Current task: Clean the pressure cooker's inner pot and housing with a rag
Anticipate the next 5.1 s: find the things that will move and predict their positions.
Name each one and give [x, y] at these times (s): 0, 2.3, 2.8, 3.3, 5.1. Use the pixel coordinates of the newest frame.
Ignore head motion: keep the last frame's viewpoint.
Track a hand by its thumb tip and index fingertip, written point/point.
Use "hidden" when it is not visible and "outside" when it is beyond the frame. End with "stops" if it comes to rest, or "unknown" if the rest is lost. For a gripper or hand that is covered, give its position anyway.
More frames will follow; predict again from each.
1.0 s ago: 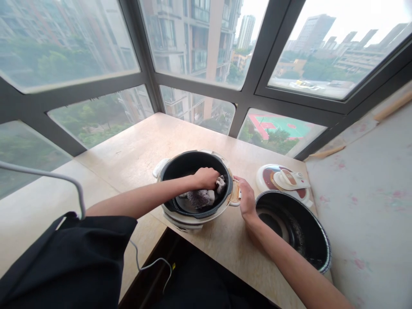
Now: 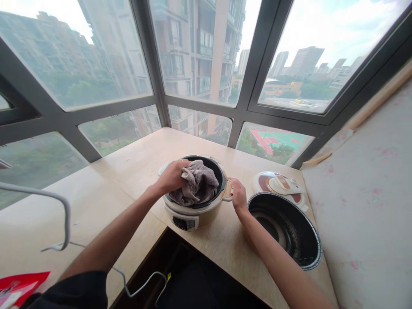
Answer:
grey patterned rag: [197, 183] [163, 209] [198, 226] [202, 228] [215, 225]
left hand: [191, 174]/[192, 177] [168, 214]/[169, 210] [210, 241]/[214, 231] [205, 243]/[216, 235] [219, 233]/[228, 221]
right hand: [234, 180]/[226, 179] [236, 181]/[236, 184] [235, 179]/[235, 186] stops

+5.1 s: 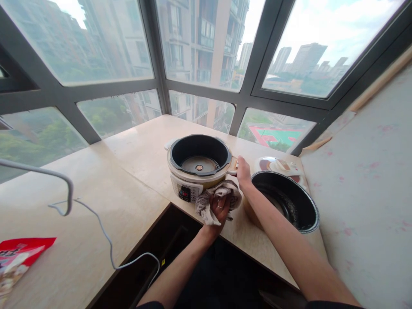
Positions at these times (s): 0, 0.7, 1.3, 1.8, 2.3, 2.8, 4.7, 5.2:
grey patterned rag: [218, 200] [219, 203] [219, 195] [221, 196] [225, 191] [213, 194] [217, 186] [218, 183]
pressure cooker housing: [200, 167] [199, 167] [199, 167] [199, 167] [199, 167] [201, 163] hidden [195, 161]
left hand: [222, 207]/[231, 196] [228, 207]/[242, 197] [227, 209]/[234, 193] [187, 201]/[183, 188] [191, 165]/[176, 161] [185, 159]/[180, 155] unknown
right hand: [239, 154]/[236, 164] [233, 194]/[235, 185] [227, 205]/[230, 190] [226, 180]/[232, 172] [232, 174]/[236, 168] [215, 191]/[226, 180] [219, 182]/[222, 173] [218, 184]/[222, 175]

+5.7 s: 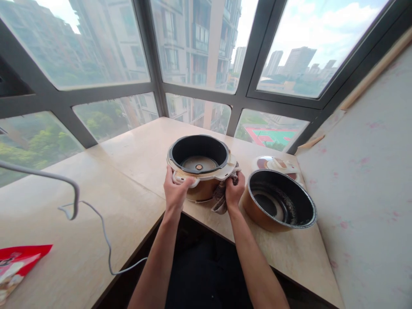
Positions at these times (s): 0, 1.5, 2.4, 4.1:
grey patterned rag: [223, 192] [213, 198] [213, 189] [206, 148]
pressure cooker housing: [199, 167] hidden [180, 170] [163, 161]
right hand: [230, 177]/[232, 170] [215, 199]/[221, 189] [216, 176]/[217, 171] [208, 135]/[208, 138]

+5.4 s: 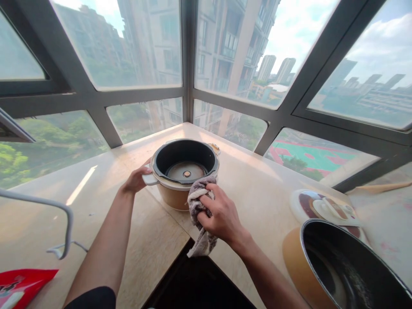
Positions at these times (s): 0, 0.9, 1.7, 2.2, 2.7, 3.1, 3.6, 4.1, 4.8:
grey patterned rag: [202, 213] [240, 184] [231, 168] [248, 194] [275, 235] [310, 288] outside outside outside
pressure cooker housing: [184, 173] [187, 173] [186, 173] [198, 184] [232, 203] [239, 204] [235, 198] [235, 195] [232, 192]
left hand: [152, 171]/[162, 155] [153, 171]/[163, 155] [151, 169]/[153, 167] [162, 165]/[164, 162] [204, 166]/[205, 163] [220, 167]/[218, 158] [221, 165]/[219, 159] [225, 167]/[223, 163] [219, 168]/[218, 167]
right hand: [202, 210]/[195, 202] [235, 171]/[232, 172] [226, 154]/[221, 152] unknown

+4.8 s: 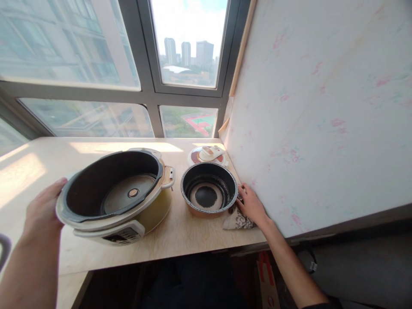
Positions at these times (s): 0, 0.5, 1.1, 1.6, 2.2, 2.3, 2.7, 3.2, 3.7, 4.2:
grey patterned rag: [239, 216] [233, 210] stops
black-lined inner pot: [209, 190] [209, 190] [209, 189] [219, 185] [174, 151] [148, 145] [102, 161] [117, 177] [130, 184] [133, 188]
left hand: [73, 183]/[69, 184] [91, 252]/[71, 245] [189, 191]/[177, 183] [192, 193]/[182, 177] [102, 175]/[84, 138] [50, 171]/[38, 133] outside [2, 199]/[27, 177] [74, 193]/[60, 182] [88, 195]/[67, 183]
right hand: [237, 197]/[236, 186] [240, 183]/[239, 173] [232, 168]/[224, 168] [254, 164]/[243, 161] [220, 118]/[212, 115] [192, 114]/[192, 109] [134, 130]/[144, 124] [137, 150]/[148, 141] [144, 166]/[149, 151] [148, 173]/[146, 154]

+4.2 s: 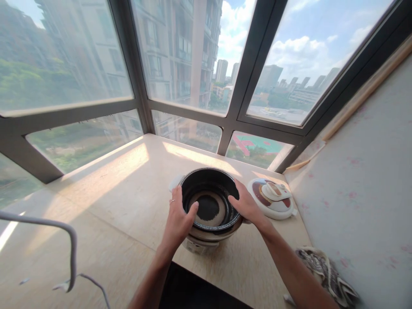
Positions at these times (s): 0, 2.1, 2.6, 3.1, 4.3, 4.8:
pressure cooker housing: [207, 223] [205, 209] [207, 209] [200, 223] hidden [200, 231]
black-lined inner pot: [210, 201] [199, 202] [199, 202] [199, 202] hidden hidden
white and maroon cooker lid: [272, 197] [269, 196] [271, 184] [225, 188] [204, 202] [205, 201]
left hand: [196, 201]/[182, 184] [176, 179]/[180, 178] stops
right hand: [230, 196]/[230, 176] [266, 185]/[271, 184] [272, 167]/[277, 168] [224, 163]/[232, 161] [200, 178]/[211, 172] [199, 181]/[210, 174]

